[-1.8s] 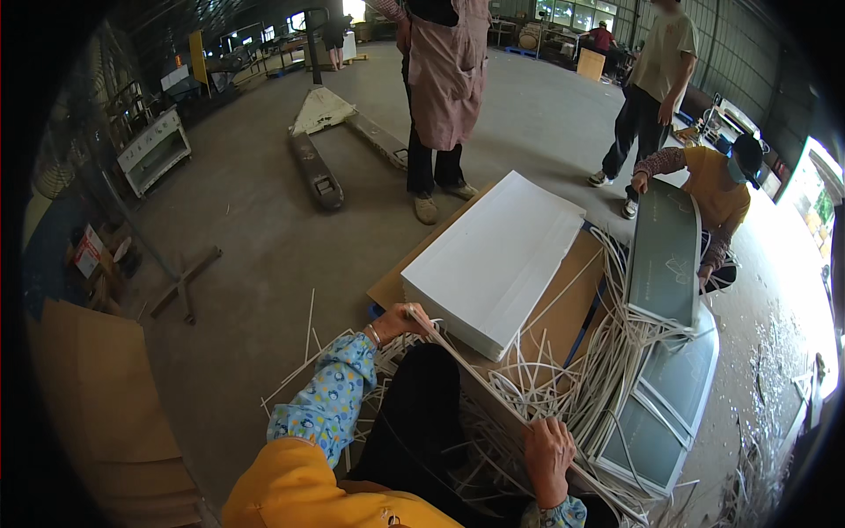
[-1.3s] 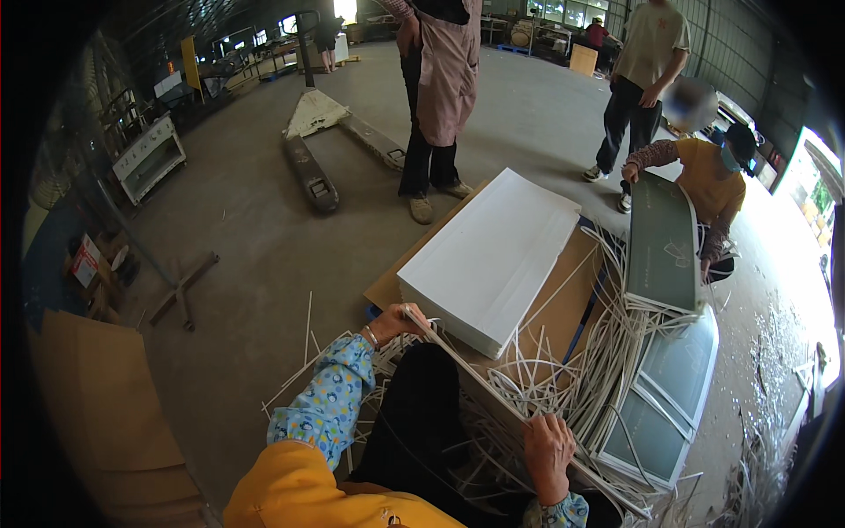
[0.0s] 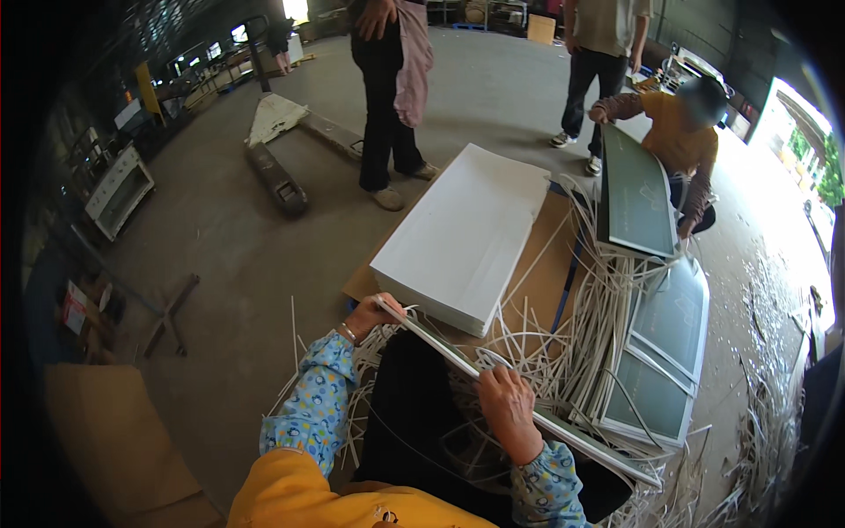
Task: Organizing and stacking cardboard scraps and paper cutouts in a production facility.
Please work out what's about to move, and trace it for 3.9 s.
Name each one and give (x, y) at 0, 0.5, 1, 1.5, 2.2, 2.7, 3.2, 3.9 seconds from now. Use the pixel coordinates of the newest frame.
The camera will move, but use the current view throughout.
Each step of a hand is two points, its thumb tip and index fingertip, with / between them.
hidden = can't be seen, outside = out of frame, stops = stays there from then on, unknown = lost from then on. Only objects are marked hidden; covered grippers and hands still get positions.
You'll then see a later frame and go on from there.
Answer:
bundle of green printed cardboard sheets: (508, 399) (501, 390) (503, 388) (500, 392) (477, 378) (480, 389) (479, 386) (471, 387)
right hand: (481, 386)/(487, 384) (454, 358)/(462, 356) (441, 354)/(450, 349) (435, 353)/(444, 348) (429, 346)/(440, 342) (424, 339)/(439, 338) (422, 344)/(436, 350) (415, 336)/(422, 345)

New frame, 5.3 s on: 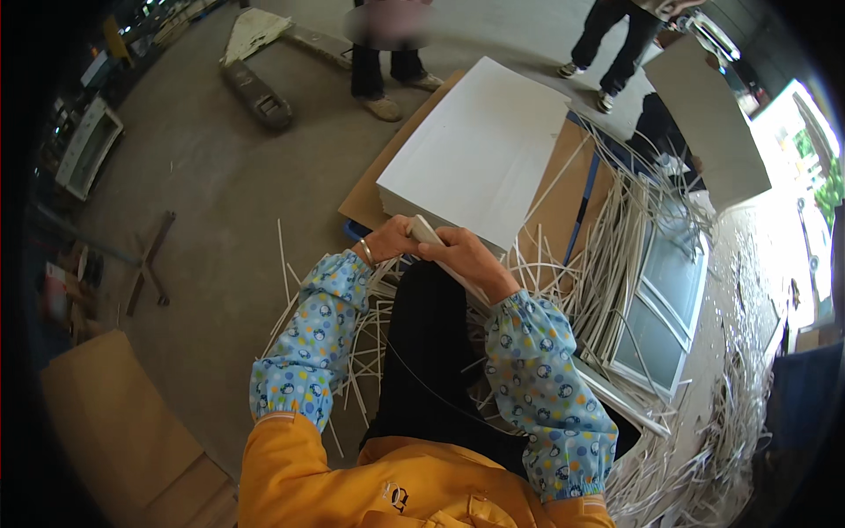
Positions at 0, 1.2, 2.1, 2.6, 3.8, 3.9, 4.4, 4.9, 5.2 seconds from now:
bundle of green printed cardboard sheets: (486, 304) (536, 334) (536, 340) (516, 324) (524, 333) (533, 334) (516, 330) (515, 325) (525, 331)
bunch of white cardboard trim strips: hidden (451, 252) (475, 262) (502, 246) (480, 257) (486, 257) (528, 253) (551, 251) (626, 261)
left hand: (429, 252)/(427, 246) (420, 252)/(421, 242) (418, 244)/(420, 241) (417, 253)/(418, 243) (410, 218)/(410, 216) (419, 217)/(414, 216) (473, 328)/(484, 306) (491, 317)/(489, 318) (494, 316)/(493, 316)
right hand: (425, 248)/(430, 251) (469, 279)/(477, 279) (494, 281)/(506, 290) (516, 261)/(511, 276) (488, 283)/(493, 293) (495, 278)/(494, 289) (532, 269)/(519, 283) (567, 264)/(552, 275) (628, 274)/(614, 282)

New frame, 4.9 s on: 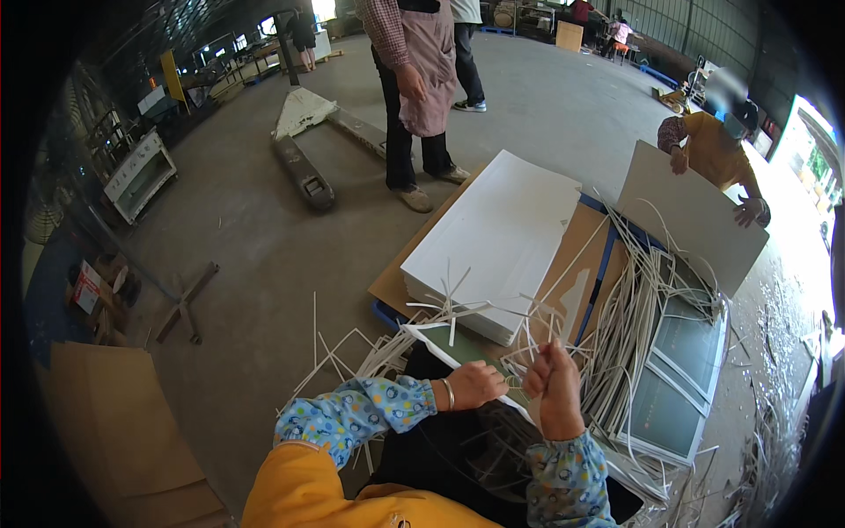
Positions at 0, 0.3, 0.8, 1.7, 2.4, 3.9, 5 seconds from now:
bundle of green printed cardboard sheets: (515, 399) (524, 405) (520, 413) (504, 389) (511, 377) (536, 396) (537, 414)
bunch of white cardboard trim strips: (544, 330) (612, 336) (566, 373) (561, 362) (571, 355) (600, 343) (662, 363)
left hand: (493, 391)/(491, 391) (495, 390)/(494, 390) (491, 403)/(516, 381) (394, 252)/(391, 247) (381, 297)/(380, 281) (519, 382)/(523, 381) (531, 403)/(530, 400)
right hand: (559, 341)/(544, 352) (613, 347)/(597, 356) (559, 394)/(557, 396) (534, 423)/(545, 407) (565, 428)/(557, 405) (581, 397)/(579, 380) (678, 366)/(681, 350)

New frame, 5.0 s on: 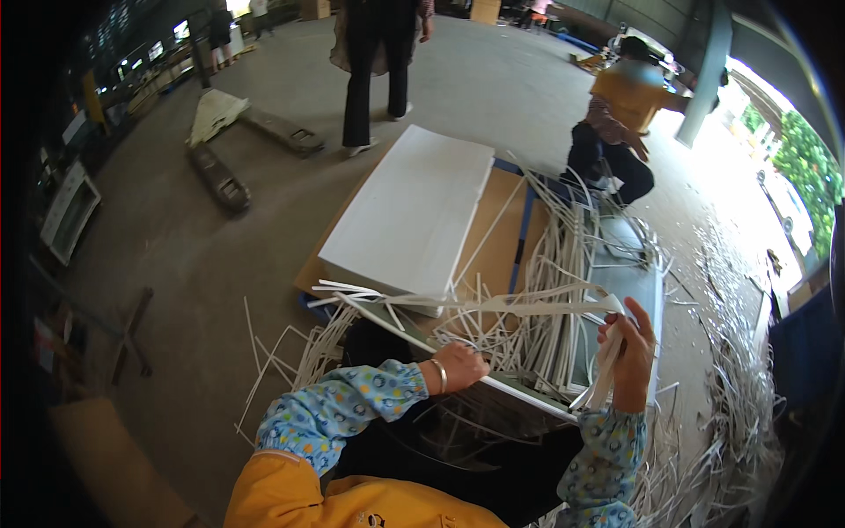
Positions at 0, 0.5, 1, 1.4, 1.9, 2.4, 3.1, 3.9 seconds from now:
bundle of green printed cardboard sheets: (482, 383) (486, 383) (492, 387) (488, 381) (495, 376) (480, 382) (488, 379) (502, 384)
bunch of white cardboard trim strips: (601, 317) (546, 367) (546, 367) (546, 367) (546, 367) (539, 373) (572, 357) (574, 358)
right hand: (616, 318)/(617, 302) (728, 159)/(730, 155) (586, 391)/(585, 389) (692, 164)/(701, 153) (581, 387)/(585, 391) (572, 412)/(583, 410) (618, 423)/(627, 423) (643, 420)/(640, 415)

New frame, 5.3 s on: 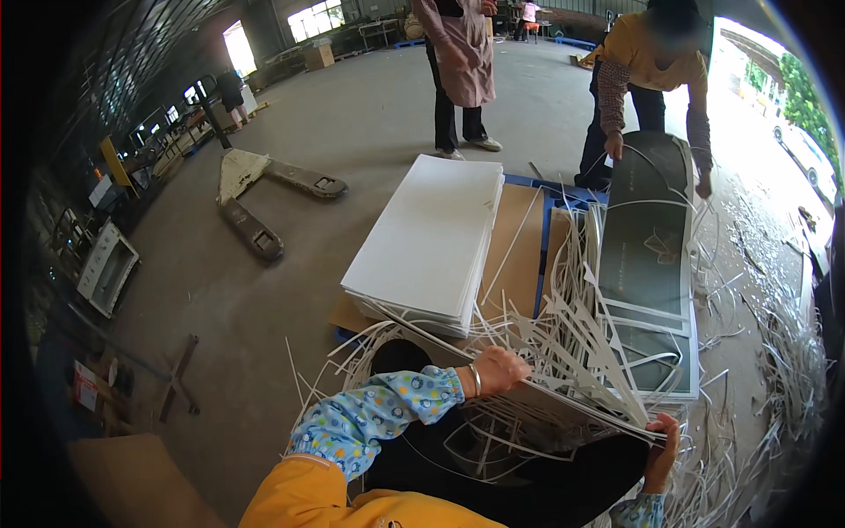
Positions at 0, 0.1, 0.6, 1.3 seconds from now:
left hand: (518, 379)/(516, 375) (519, 379)/(516, 374) (520, 380)/(517, 378) (516, 368)/(508, 357)
right hand: (680, 423)/(663, 417) (679, 424)/(663, 416) (675, 426)/(661, 418) (647, 430)/(653, 417)

